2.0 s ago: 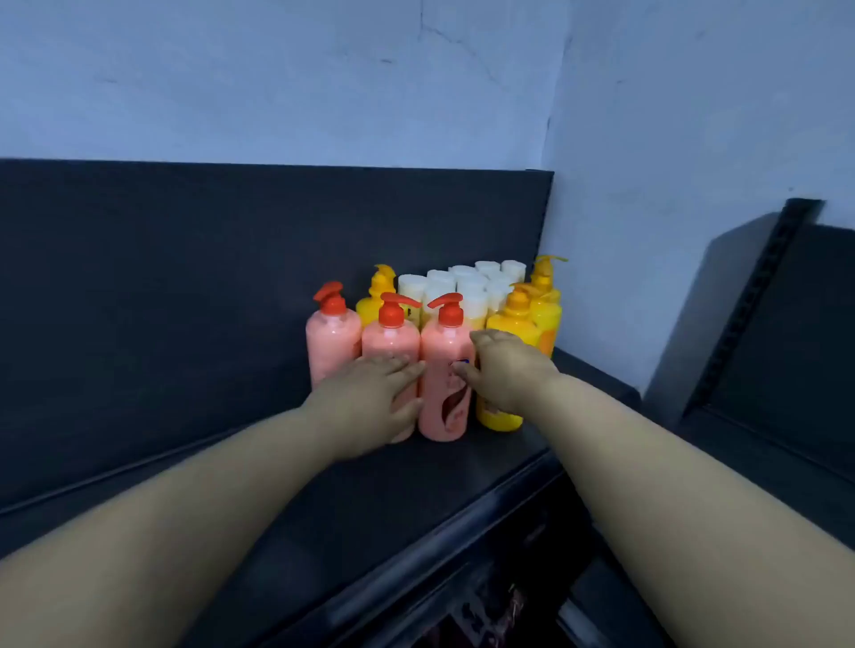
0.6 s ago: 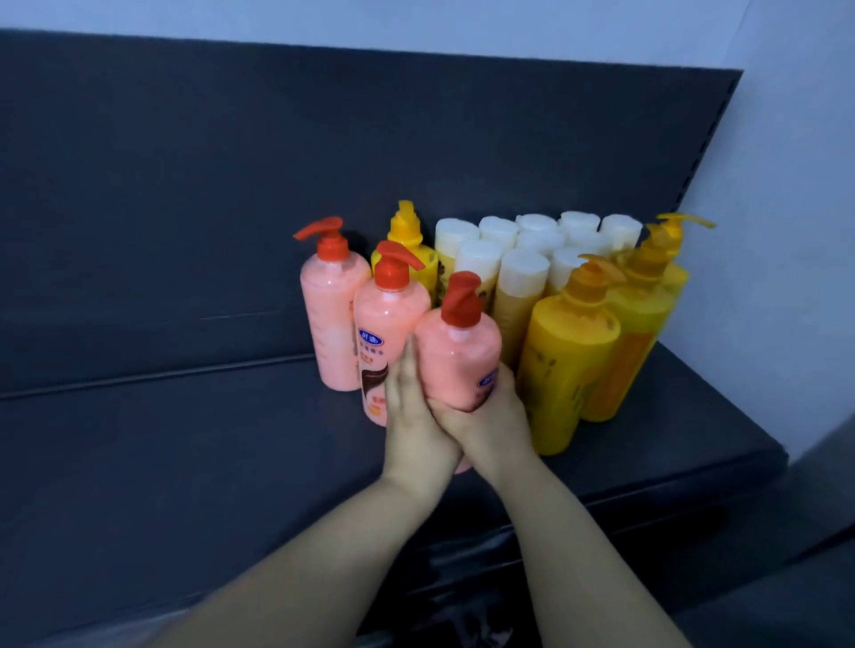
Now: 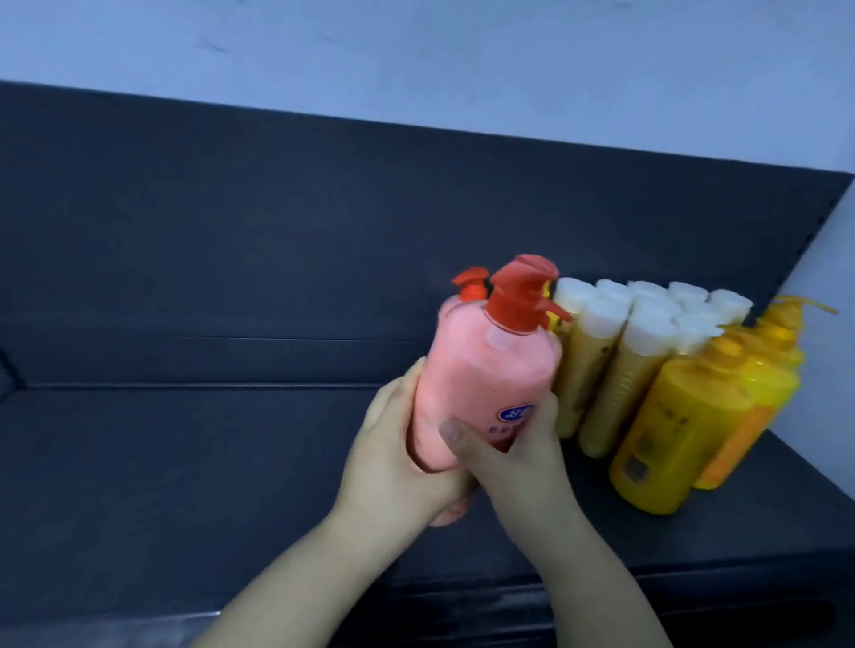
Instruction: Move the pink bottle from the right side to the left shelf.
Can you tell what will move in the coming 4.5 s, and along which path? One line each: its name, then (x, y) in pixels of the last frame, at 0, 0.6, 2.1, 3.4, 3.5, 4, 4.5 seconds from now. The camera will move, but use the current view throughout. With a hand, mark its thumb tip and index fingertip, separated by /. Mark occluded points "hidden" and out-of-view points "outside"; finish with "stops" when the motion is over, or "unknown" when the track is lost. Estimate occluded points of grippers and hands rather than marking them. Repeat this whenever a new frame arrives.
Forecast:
pink pump bottle: (478, 387) outside outside outside outside outside outside
left hand: (477, 474)/(454, 362) outside outside outside outside outside outside
right hand: (430, 430)/(495, 364) outside outside outside outside outside outside

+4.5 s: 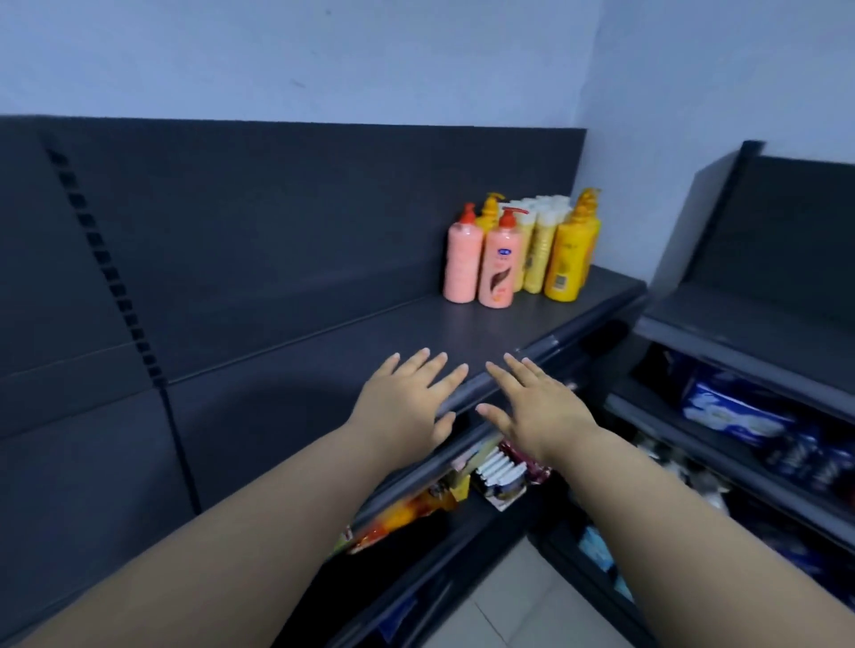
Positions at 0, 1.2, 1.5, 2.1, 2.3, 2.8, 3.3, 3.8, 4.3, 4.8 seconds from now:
pink pump bottle: (500, 265) (500, 265) (500, 261) (505, 273) (505, 273) (504, 272) (474, 285) (364, 329) (273, 314) (112, 350)
left hand: (454, 416)/(464, 367) (498, 301)/(493, 277) (503, 280)/(494, 254) (533, 273)/(491, 250) (526, 273)/(501, 251) (520, 279)/(491, 259) (490, 311)/(476, 286) (390, 358)/(359, 330) (302, 343)/(275, 310) (147, 382)/(121, 349)
right hand: (476, 401)/(487, 355) (522, 285)/(529, 259) (500, 246)/(512, 218) (517, 266)/(506, 233) (515, 268)/(507, 232) (515, 271)/(508, 240) (488, 295)/(472, 253) (370, 360)/(357, 280) (268, 339)/(261, 278) (93, 383)/(100, 308)

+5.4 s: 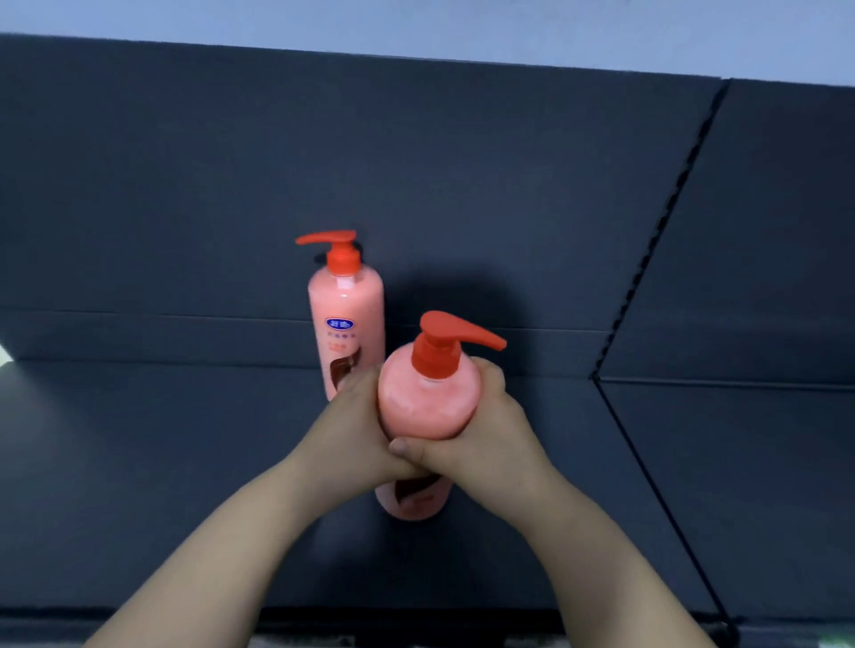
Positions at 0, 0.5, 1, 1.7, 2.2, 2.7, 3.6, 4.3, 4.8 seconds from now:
pink pump bottle: (426, 417) (376, 374) (386, 355) stops
left hand: (440, 456)/(439, 368) (381, 408)/(352, 368) (384, 381)/(338, 372) (598, 430)/(603, 355) outside outside outside outside outside
right hand: (389, 448)/(448, 354) (334, 389)/(391, 328) (350, 361)/(406, 321) (587, 406)/(605, 331) outside outside outside outside outside

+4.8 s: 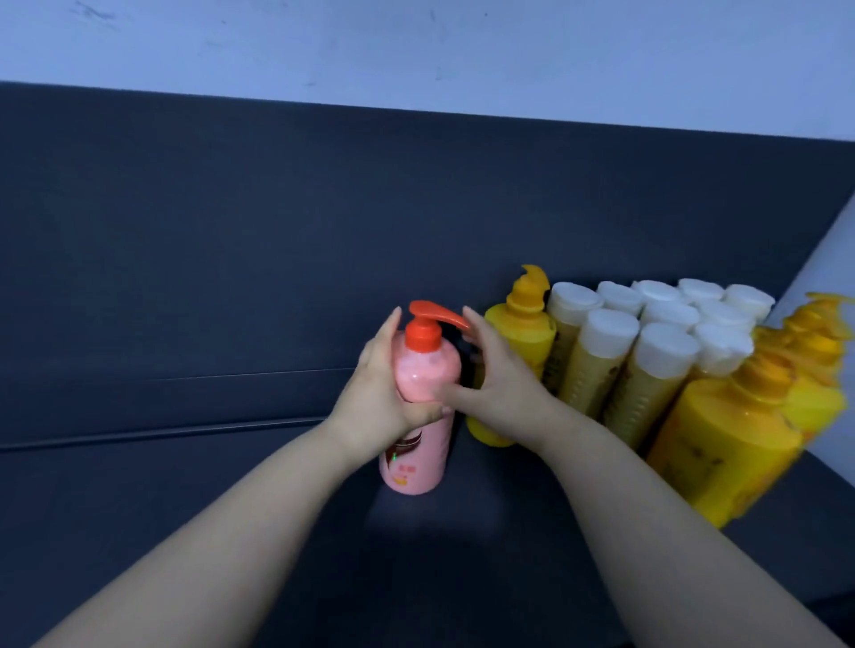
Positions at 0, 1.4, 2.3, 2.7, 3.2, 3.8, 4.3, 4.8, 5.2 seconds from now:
pink pump bottle: (421, 404) outside outside outside outside outside outside outside hidden
left hand: (456, 414)/(400, 308) outside outside outside outside outside outside outside outside

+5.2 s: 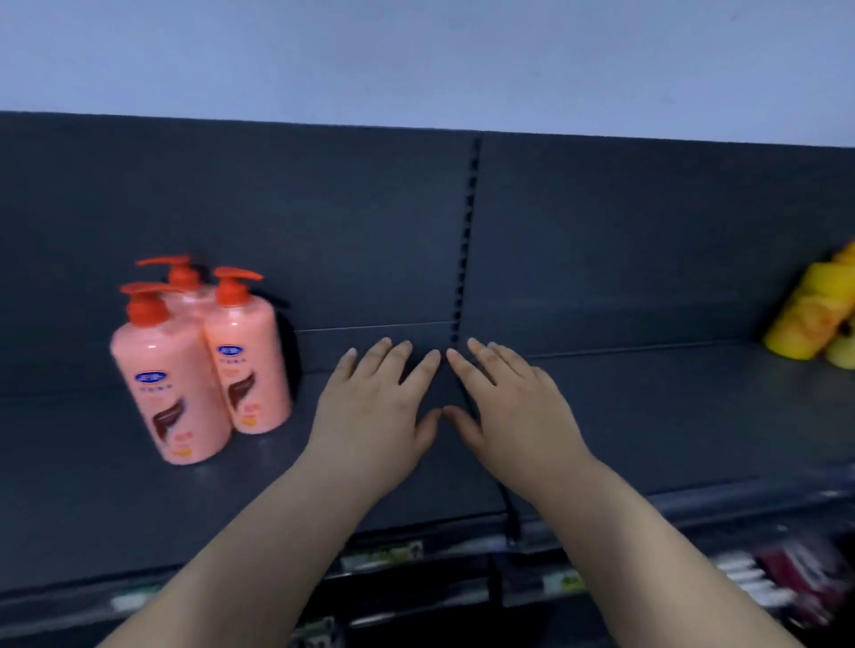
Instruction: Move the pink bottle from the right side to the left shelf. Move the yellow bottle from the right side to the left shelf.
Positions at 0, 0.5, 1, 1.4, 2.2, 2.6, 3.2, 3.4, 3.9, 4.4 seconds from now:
yellow pump bottle: hidden outside outside outside outside outside outside outside (799, 358) (721, 373)
left hand: (433, 421)/(422, 364) outside outside outside outside outside outside outside (818, 381)/(779, 313) (729, 399)/(684, 332)
right hand: (446, 414)/(457, 355) outside outside outside outside outside outside outside (800, 379)/(789, 313) (722, 411)/(707, 329)

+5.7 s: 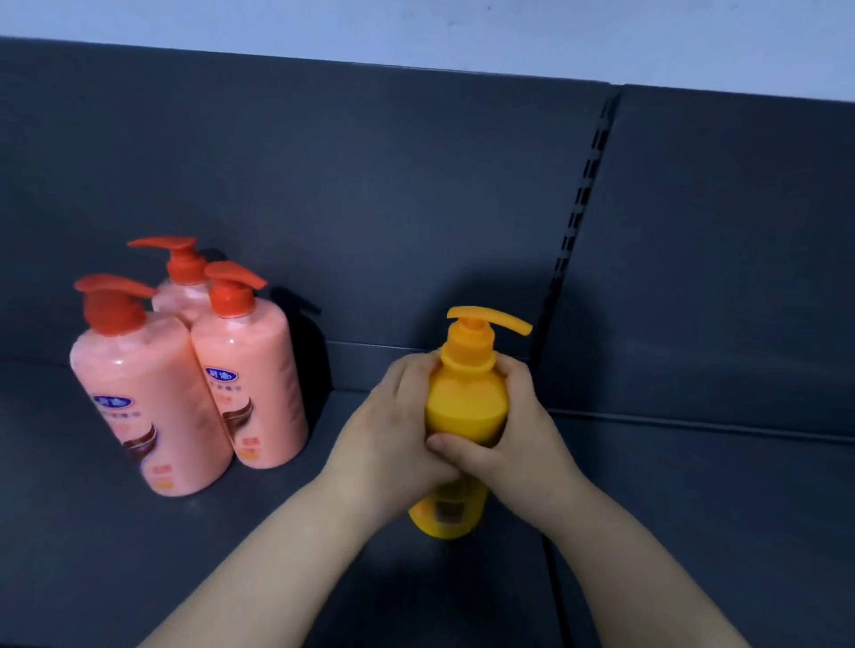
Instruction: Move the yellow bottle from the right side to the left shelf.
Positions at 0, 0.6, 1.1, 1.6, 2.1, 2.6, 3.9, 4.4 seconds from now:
yellow pump bottle: (462, 425) (420, 355) (423, 363) (481, 407) hidden hidden hidden hidden
left hand: (463, 450)/(449, 351) (443, 381)/(418, 303) (426, 414)/(413, 329) (774, 495)/(804, 394) outside outside outside outside
right hand: (424, 448)/(470, 351) (411, 363)/(457, 292) (437, 376)/(489, 314) (765, 485)/(788, 400) outside outside outside outside

